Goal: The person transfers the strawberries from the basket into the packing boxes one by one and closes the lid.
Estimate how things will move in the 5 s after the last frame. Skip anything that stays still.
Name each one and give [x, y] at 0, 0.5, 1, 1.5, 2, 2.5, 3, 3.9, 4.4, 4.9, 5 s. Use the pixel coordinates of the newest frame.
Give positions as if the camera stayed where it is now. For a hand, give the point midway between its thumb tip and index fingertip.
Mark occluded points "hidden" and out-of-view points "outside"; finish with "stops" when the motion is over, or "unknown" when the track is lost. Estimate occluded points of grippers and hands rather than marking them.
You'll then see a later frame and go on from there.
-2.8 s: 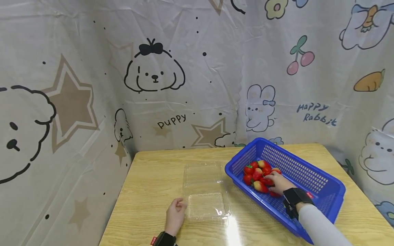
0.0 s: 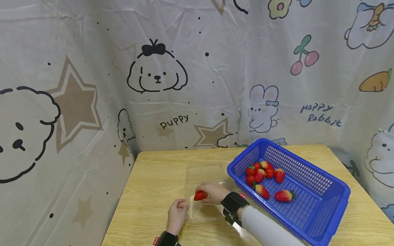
red and yellow strawberry: [201, 195] [200, 200] [197, 202] [198, 201] stops
right hand: [195, 195] [196, 200] [193, 201] [194, 198] [200, 172] [246, 149] [272, 171] [269, 177] [269, 175] [272, 178] [272, 175]

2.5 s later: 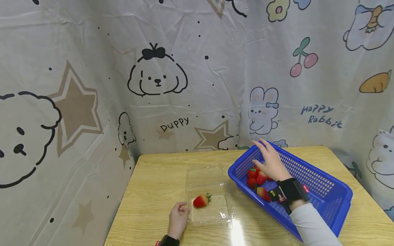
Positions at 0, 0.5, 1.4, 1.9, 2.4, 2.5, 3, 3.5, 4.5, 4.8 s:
red and yellow strawberry: [281, 178] [281, 178] [279, 178] [278, 178] [282, 180] [283, 176] [266, 156] [232, 169] [212, 197] [212, 200]
right hand: [246, 151] [273, 173] [270, 179] [270, 177] [273, 180] [273, 177] [254, 156] [222, 168] [206, 197] [207, 200]

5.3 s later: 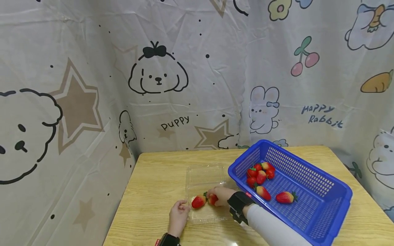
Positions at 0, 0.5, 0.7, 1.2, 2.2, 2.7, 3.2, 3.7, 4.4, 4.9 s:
red and yellow strawberry: [285, 197] [285, 197] [285, 197] [285, 197] [282, 197] [279, 188] [254, 165] [221, 181] [206, 206] [210, 209]
right hand: [207, 198] [213, 170] [228, 159] [262, 163] [271, 197] [268, 188] [243, 165] [212, 181] [199, 205] [205, 208]

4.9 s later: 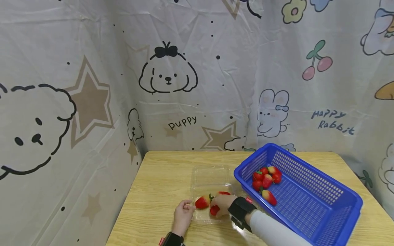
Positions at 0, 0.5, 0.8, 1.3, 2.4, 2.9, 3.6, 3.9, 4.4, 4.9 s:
red strawberry: [277, 178] [277, 178] [277, 178] hidden [275, 177] [275, 181] [280, 177] [277, 163] [242, 161] [215, 191]
right hand: [209, 209] [211, 211] [210, 207] [237, 151] [265, 173] [266, 180] [271, 176] [265, 163] [233, 160] [206, 189]

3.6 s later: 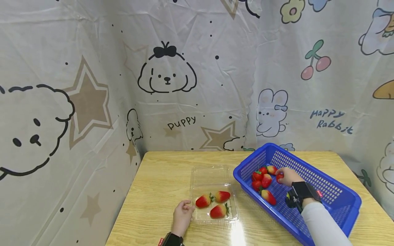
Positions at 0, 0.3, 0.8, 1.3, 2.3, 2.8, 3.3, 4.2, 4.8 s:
red strawberry: [280, 177] [276, 163] [241, 161] [214, 191] [211, 211] stops
right hand: [271, 176] [264, 162] [232, 160] [206, 189] [205, 210] [204, 210] [203, 189] [255, 161] [257, 179]

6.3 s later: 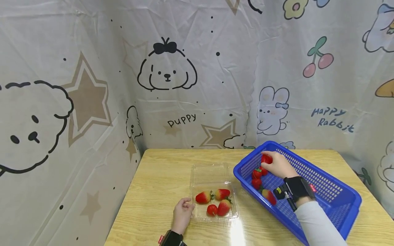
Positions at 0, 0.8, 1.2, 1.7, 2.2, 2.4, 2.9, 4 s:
red and yellow strawberry: [267, 159] [220, 170] [207, 196] [208, 206] stops
right hand: [255, 157] [212, 170] [200, 194] [200, 206] [200, 209] [200, 209] [202, 188] [255, 178]

